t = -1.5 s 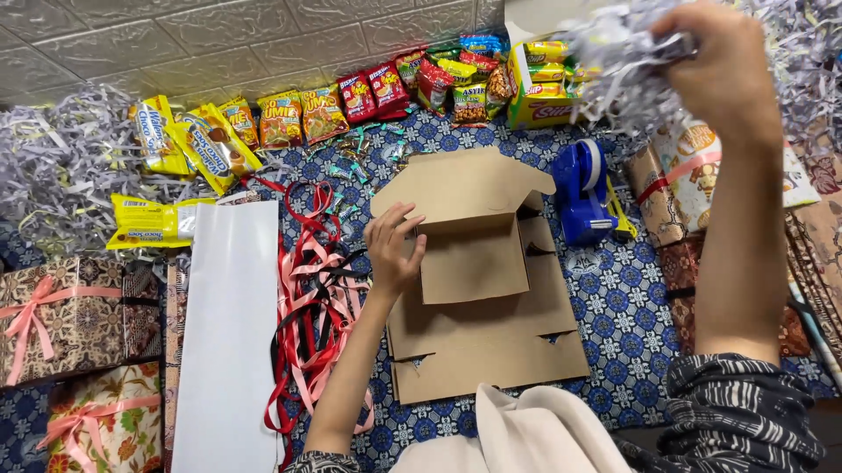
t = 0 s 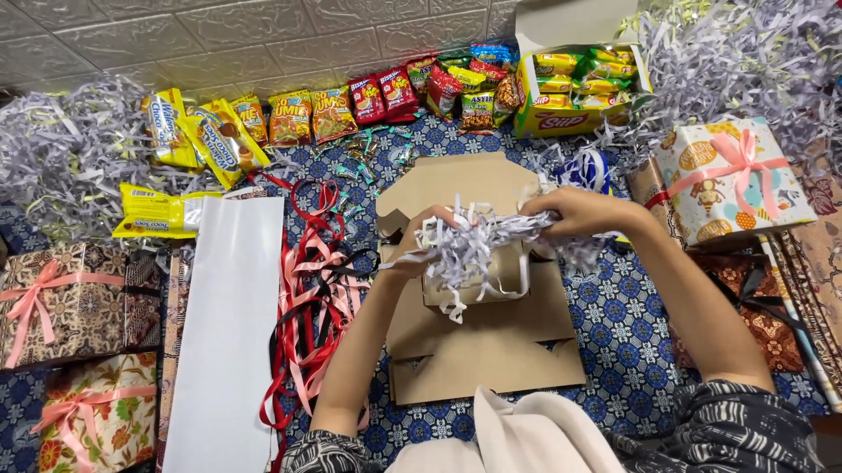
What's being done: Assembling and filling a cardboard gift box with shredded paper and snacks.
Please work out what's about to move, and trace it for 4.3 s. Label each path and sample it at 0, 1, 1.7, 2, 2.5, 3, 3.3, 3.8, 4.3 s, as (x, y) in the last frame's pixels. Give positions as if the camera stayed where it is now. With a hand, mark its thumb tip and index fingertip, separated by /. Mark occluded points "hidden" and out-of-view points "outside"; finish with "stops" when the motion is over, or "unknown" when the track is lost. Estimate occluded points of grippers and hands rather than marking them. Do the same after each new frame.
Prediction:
bunch of white shredded paper: (479, 244) (473, 276) (485, 224) (477, 221) (455, 242) (474, 264) (469, 273) (479, 271) (471, 281)
left hand: (452, 253)/(456, 229) (448, 265)/(471, 254) (500, 209)/(488, 207) (488, 226)/(479, 197) (416, 256)/(444, 213) (457, 257)/(456, 248) (447, 278)/(452, 264) (458, 272)/(451, 257) (452, 268)/(455, 266)
right hand: (541, 239)/(516, 227) (718, 42)/outside (479, 292)/(480, 174) (473, 235)/(480, 182) (493, 258)/(457, 230) (477, 252)/(470, 233) (484, 289)/(468, 255) (478, 252)/(465, 222) (476, 275)/(462, 244)

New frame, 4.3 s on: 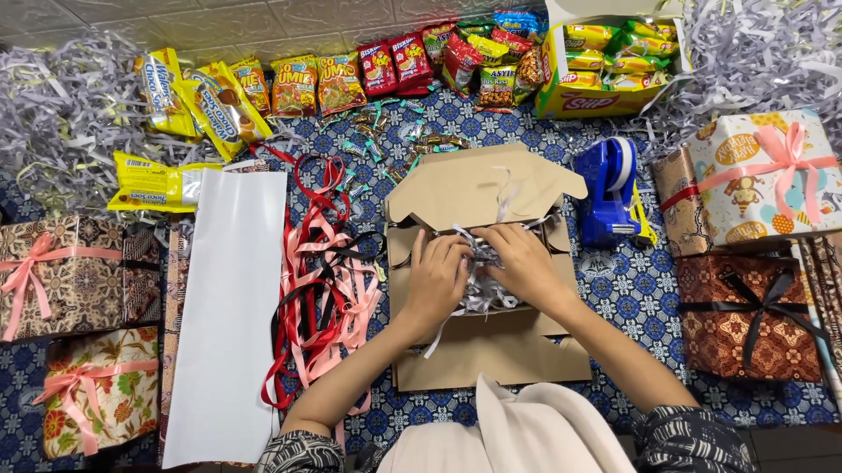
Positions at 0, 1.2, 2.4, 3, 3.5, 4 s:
bunch of white shredded paper: (484, 273) (484, 264) (492, 270) (498, 260) stops
left hand: (465, 260)/(469, 257) (438, 320)/(432, 307) (491, 272)/(482, 223) (522, 269)/(515, 202) (482, 256)/(485, 254) (488, 274)/(509, 246)
right hand: (489, 266)/(477, 234) (501, 280)/(474, 255) (503, 247)/(496, 233) (507, 251)/(501, 233) outside/(831, 22) outside/(840, 22)

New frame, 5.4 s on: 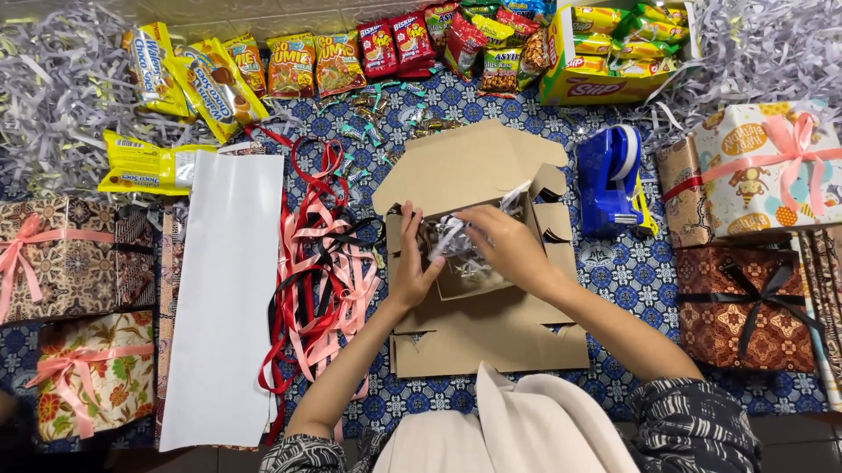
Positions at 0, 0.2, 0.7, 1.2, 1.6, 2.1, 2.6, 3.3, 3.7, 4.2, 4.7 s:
open brown cardboard box: (476, 221) (469, 214) (474, 210) (476, 214) (476, 215) (476, 216) (494, 221) stops
bunch of white shredded paper: (474, 243) (485, 233) (480, 235) (485, 241) (493, 239) (483, 243) stops
left hand: (443, 253)/(421, 209) (441, 246)/(407, 202) (410, 230)/(402, 205) (418, 222)/(418, 220) (474, 271)/(492, 208) (443, 242)/(429, 205) (458, 266)/(451, 215) (450, 260)/(460, 236) (450, 263)/(433, 218) stops
right hand: (465, 229)/(456, 218) (452, 277)/(433, 232) (467, 256)/(454, 235) (467, 276)/(462, 252) (471, 277)/(468, 257) (486, 245)/(469, 220) (489, 266)/(465, 254) (494, 250)/(479, 229) (462, 276)/(446, 237) (517, 240)/(515, 234) (510, 236)/(503, 222)

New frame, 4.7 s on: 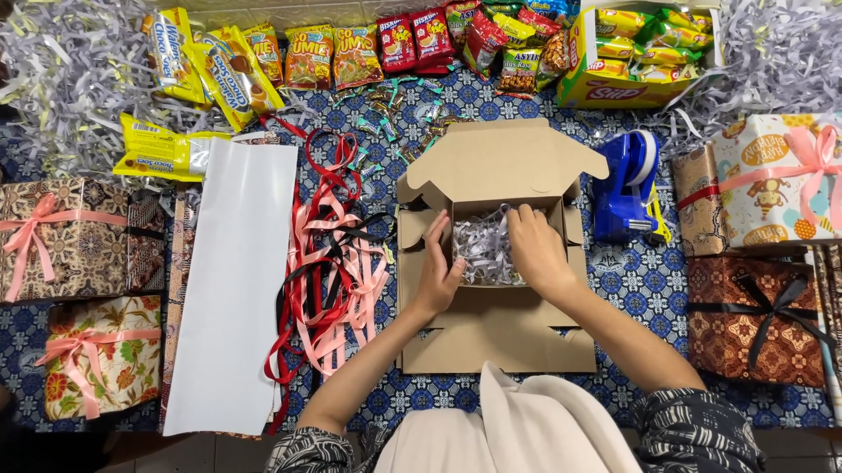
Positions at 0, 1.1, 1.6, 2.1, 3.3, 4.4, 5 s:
left hand: (463, 261)/(448, 219) (464, 260)/(446, 220) (490, 250)/(491, 232) (501, 260)/(493, 230) (489, 302)/(496, 278) (489, 289)/(455, 246) (486, 284)/(454, 247)
right hand: (524, 237)/(517, 223) (502, 250)/(481, 216) (509, 252)/(504, 215) (535, 263)/(518, 224) (495, 262)/(471, 231) (476, 252)/(466, 243) (475, 258)/(462, 235)

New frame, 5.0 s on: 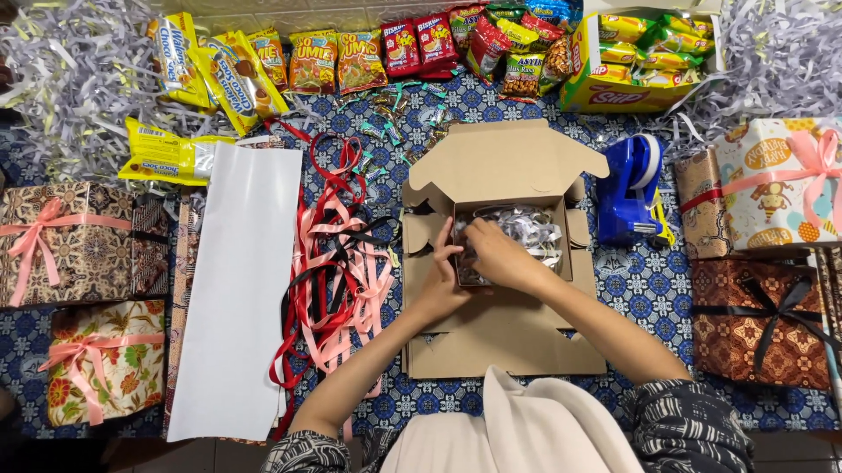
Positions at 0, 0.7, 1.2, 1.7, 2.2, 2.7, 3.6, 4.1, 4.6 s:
yellow-orange So Yumie snack packet: (359, 62) (359, 62) (359, 62) (359, 62) (359, 62) (366, 58) (527, 233) (515, 274) (517, 287)
left hand: (493, 290)/(461, 253) (494, 292)/(461, 250) (495, 294)/(461, 249) (493, 309)/(465, 252) (394, 167)/(406, 162) (370, 63)/(366, 44) (507, 259)/(508, 258) (516, 271)/(518, 247) (515, 268)/(524, 253)
right hand: (481, 264)/(468, 241) (499, 274)/(499, 226) (508, 277)/(508, 253) (480, 284)/(476, 276) (507, 300)/(501, 272) (520, 296)/(520, 265) (511, 299)/(560, 230) (518, 300)/(520, 250) (569, 285)/(550, 277)

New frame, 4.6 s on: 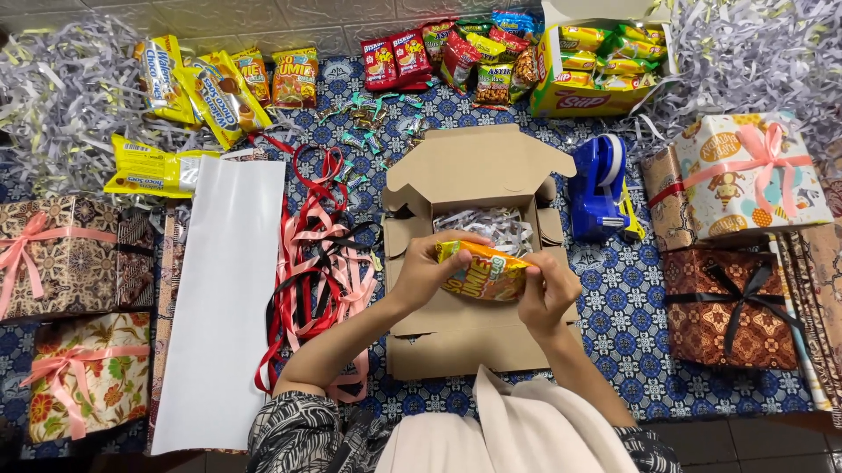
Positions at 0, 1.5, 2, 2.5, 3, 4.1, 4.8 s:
yellow-orange So Yumie snack packet: (482, 271) (484, 289) (493, 264) (491, 288) (487, 278) (493, 227) (489, 238)
left hand: (478, 252)/(487, 239) (484, 282)/(484, 238) (500, 290)/(489, 263) (498, 319)/(489, 292) (494, 298)/(481, 288) (443, 259)/(432, 221) (437, 261)/(431, 223)
right hand: (531, 268)/(517, 264) (487, 277)/(485, 255) (524, 245)/(529, 232) (485, 268)/(485, 264) (528, 273)/(533, 265) (499, 258)/(490, 224) (497, 267)/(493, 224)

